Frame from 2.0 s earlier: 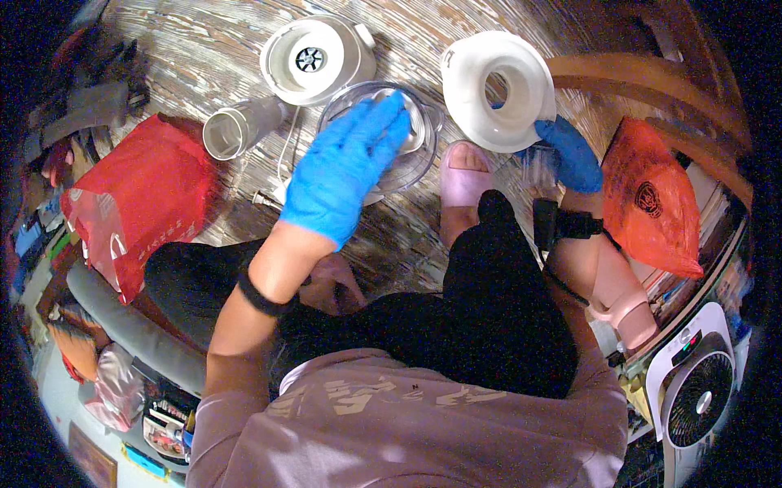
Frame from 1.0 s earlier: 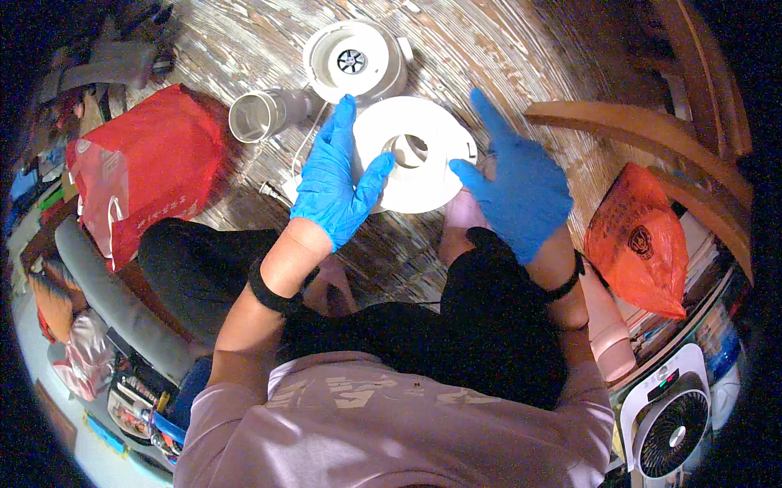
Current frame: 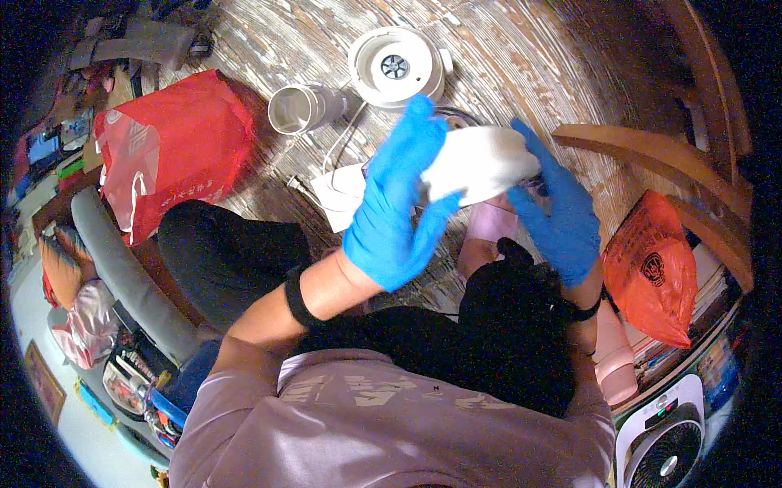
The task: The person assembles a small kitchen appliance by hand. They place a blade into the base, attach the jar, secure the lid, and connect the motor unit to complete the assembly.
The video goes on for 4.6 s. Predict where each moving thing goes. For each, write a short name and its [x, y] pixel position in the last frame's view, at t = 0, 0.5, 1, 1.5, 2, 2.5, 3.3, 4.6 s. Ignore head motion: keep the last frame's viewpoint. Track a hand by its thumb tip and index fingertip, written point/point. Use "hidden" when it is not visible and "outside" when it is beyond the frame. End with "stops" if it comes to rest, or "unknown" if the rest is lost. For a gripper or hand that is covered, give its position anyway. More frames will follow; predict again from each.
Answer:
white round blender lid: [477, 165] [545, 155] [511, 133] stops
white blade assembly: [459, 152] [459, 152] [464, 147] [464, 158] [420, 133] [369, 110] [361, 67] [391, 63]
small clear lid cap: hidden [559, 211] [524, 180] [537, 177] [548, 177] [547, 177] [547, 181] [553, 187]
left hand: [443, 193]/[442, 125] [416, 169]/[411, 118] [454, 171]/[452, 121] [466, 189]/[451, 108] [427, 189]/[341, 66] [326, 104]/[338, 75] [371, 95]/[290, 38] [409, 95]/[343, 27]
right hand: [515, 186]/[518, 130] [567, 186]/[557, 181] [522, 158]/[521, 158] [539, 150]/[536, 151] [555, 151]/[555, 143] [554, 148]/[552, 141] [555, 152]/[554, 142] [558, 160]/[558, 152]

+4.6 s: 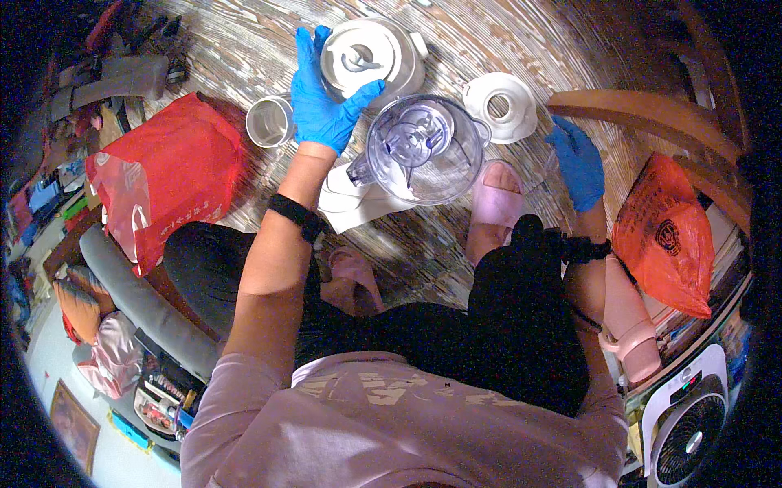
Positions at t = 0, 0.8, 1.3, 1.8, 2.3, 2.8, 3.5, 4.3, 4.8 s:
left hand: [384, 87]/[303, 30] [385, 83]/[309, 32] [383, 83]/[313, 29] [384, 84]/[315, 26] [352, 74]/[329, 28] [343, 79]/[305, 43] [335, 69]/[308, 43] [326, 66]/[309, 34] [327, 69]/[317, 46]

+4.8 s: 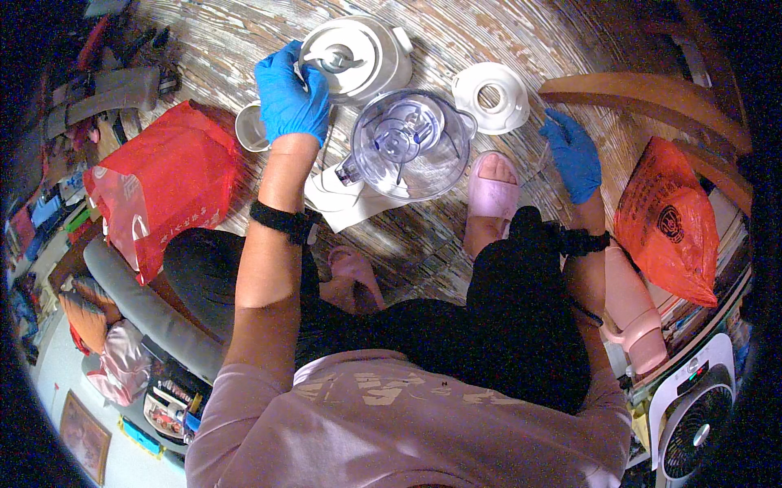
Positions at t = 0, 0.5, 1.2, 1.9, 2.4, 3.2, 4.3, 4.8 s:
white blade assembly: [338, 59] [306, 56] [272, 154] [329, 214] [331, 211] [330, 212] [324, 218] [335, 206]
small clear lid cap: [545, 156] [543, 155] [513, 119] [485, 101] [493, 101] hidden [489, 102] [489, 102]
left hand: [312, 70]/[300, 48] [281, 73]/[273, 62] [246, 177]/[255, 147] [304, 236]/[312, 199] [307, 228]/[312, 195] [302, 229]/[311, 202] [308, 236]/[322, 195] [313, 221]/[322, 190]
right hand: [551, 125]/[548, 114] [548, 124]/[548, 115] [519, 98]/[509, 81] [477, 101]/[482, 72] [482, 110]/[496, 68] [475, 112]/[479, 98] [414, 154]/[389, 131] [409, 147]/[390, 124]

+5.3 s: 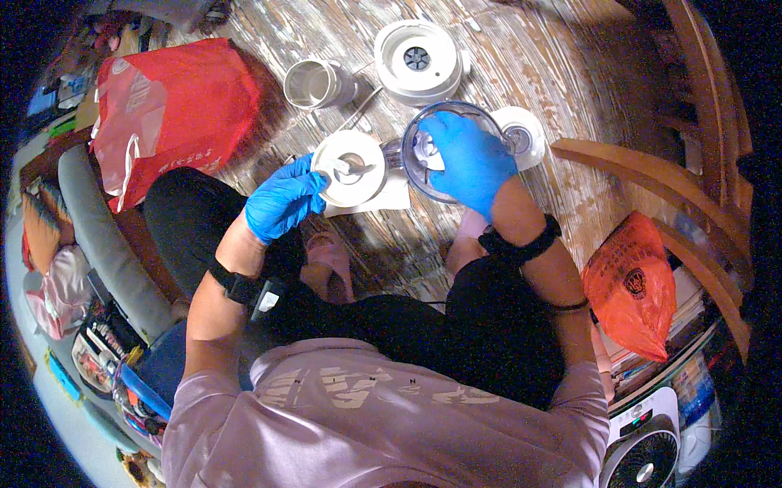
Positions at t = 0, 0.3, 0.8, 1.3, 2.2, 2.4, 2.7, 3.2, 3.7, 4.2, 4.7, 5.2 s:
white blade assembly: [349, 167] [346, 162] [341, 162] [342, 163] [337, 154] [342, 151] [386, 147] [511, 141] [482, 143] [479, 145] [489, 141] [489, 141]
short clear grinder cup with white base: [434, 149] [472, 137] [501, 87] [461, 44] [414, 50] stops
left hand: [324, 177]/[337, 159] [318, 173]/[331, 157] [316, 171]/[327, 156] [317, 175]/[331, 160] [317, 170]/[330, 152] [321, 168]/[335, 147] [345, 170]/[360, 143] [440, 151]/[450, 110] [444, 145]/[446, 127] [443, 148]/[444, 133] [446, 149]/[449, 130] [439, 75]/[404, 4]
right hand: [433, 167]/[423, 124] [481, 161]/[480, 99] [553, 81]/[521, 64] [498, 47]/[500, 25] [410, 66]/[411, 14] [480, 45]/[486, 1] [534, 68]/[535, 35] [573, 101]/[582, 69] [574, 109]/[577, 79] [566, 112]/[573, 82] stops

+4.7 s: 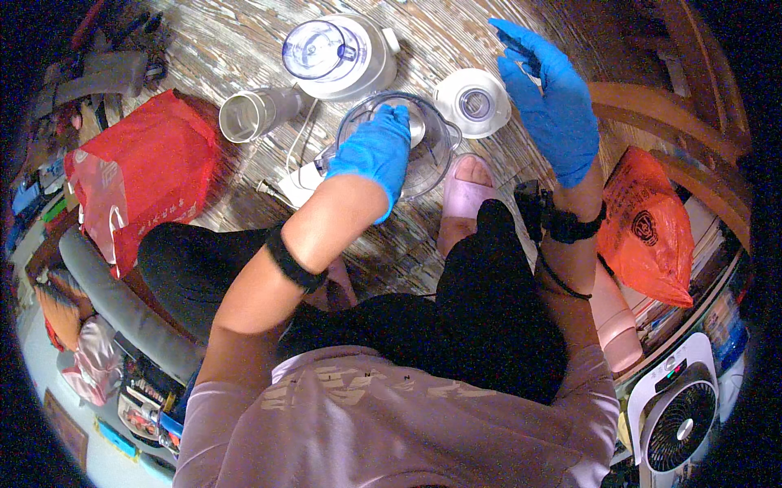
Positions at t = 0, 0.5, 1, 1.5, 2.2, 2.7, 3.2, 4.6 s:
short clear grinder cup with white base: [320, 51] [326, 49] [269, 60] [386, 165] [394, 146] stops
tall translucent cup with metal filter: [259, 112] [259, 112] [259, 112] [259, 112] [259, 112] [259, 112] [255, 112] [322, 183]
left hand: [397, 137]/[397, 116] [358, 67]/[301, 7] [276, 72]/[213, 30] [396, 204]/[403, 113] [375, 177]/[388, 122] [265, 131]/[206, 106] [262, 115]/[210, 95] [307, 249]/[184, 145]
right hand: [503, 60]/[501, 24] [504, 62]/[500, 27] [499, 66]/[500, 31] [500, 69]/[499, 33] [505, 68]/[507, 34] [517, 66]/[512, 36] [520, 77]/[517, 47] [473, 110]/[497, 76]

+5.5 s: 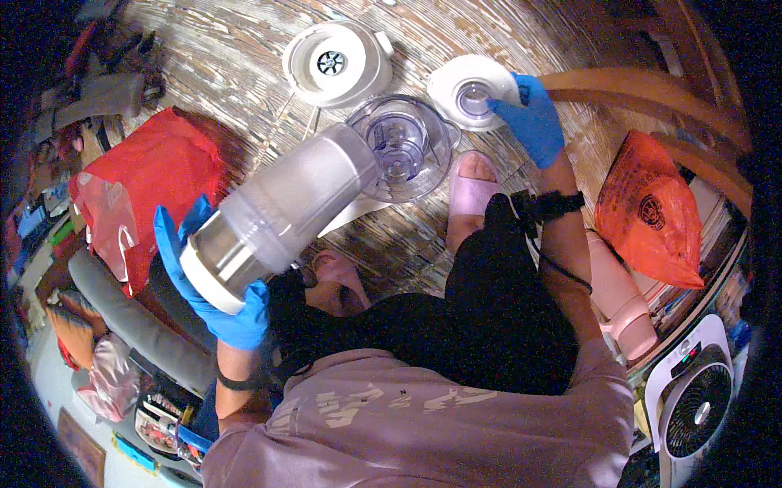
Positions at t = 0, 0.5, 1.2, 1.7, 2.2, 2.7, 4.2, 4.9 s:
white round blender lid: [472, 93] [402, 146] [380, 152] [492, 66] [451, 82] [457, 86] stops
small clear lid cap: [474, 98] [405, 160] [391, 155] [518, 68] [454, 85] stops
short clear grinder cup with white base: [396, 149] [396, 149] [396, 149] [396, 149] [396, 149] [390, 151] [527, 150] [515, 145]
tall translucent cup with metal filter: [276, 213] [216, 208] [208, 203] [222, 194] [230, 190] [224, 199] [305, 239] [281, 218]
left hand: [261, 279]/[159, 212] [176, 279]/[144, 235] [178, 265]/[135, 224] [179, 259]/[161, 218] [212, 233]/[151, 204] [245, 227]/[156, 203] [328, 273]/[256, 197] [308, 233]/[243, 194]
right hand: [489, 100]/[503, 81] [438, 162]/[440, 106] [396, 206]/[360, 120] [479, 92]/[506, 38] [444, 110]/[454, 55] [395, 176]/[371, 133] [523, 161]/[528, 134] [505, 152]/[515, 124]

